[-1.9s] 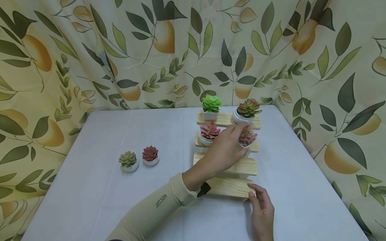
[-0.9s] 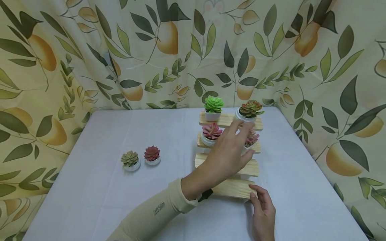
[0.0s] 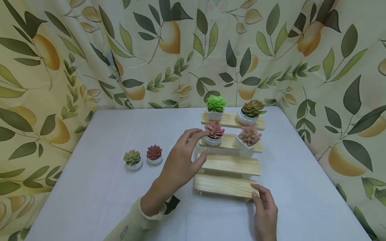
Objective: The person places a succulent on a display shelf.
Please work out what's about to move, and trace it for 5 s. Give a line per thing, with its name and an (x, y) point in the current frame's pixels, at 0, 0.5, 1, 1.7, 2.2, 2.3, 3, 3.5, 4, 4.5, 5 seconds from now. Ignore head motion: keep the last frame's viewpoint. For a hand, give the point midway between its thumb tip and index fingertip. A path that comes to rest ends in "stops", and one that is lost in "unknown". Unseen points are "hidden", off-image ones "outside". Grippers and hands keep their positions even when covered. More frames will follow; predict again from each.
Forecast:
dark red succulent in round white pot: (154, 155) (154, 155) (154, 155) (156, 154) (156, 154) (156, 154) (159, 155) (169, 155) (184, 155) (200, 157) (210, 160)
left hand: (215, 143) (177, 147) (162, 152) (166, 151) (168, 153) (168, 154) (171, 155) (182, 154) (197, 156) (213, 158) (223, 161)

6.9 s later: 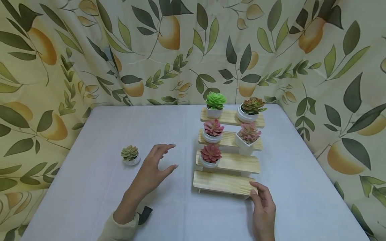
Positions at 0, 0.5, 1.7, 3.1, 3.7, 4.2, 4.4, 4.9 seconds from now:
olive green succulent in round white pot: (130, 155) (130, 155) (133, 157) (152, 154) (177, 153) (213, 159) (228, 163) (249, 165)
left hand: (183, 156) (139, 152) (144, 156) (164, 152) (189, 152) (225, 158) (239, 163) (257, 165)

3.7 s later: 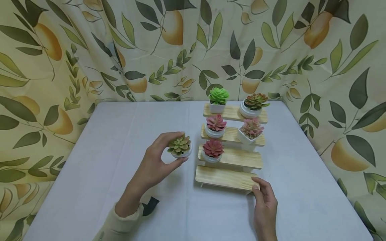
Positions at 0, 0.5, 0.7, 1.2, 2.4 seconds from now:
olive green succulent in round white pot: (180, 147) (215, 153) (230, 157) (251, 160) (247, 156)
left hand: (192, 147) (227, 153) (241, 158) (260, 160) (254, 158)

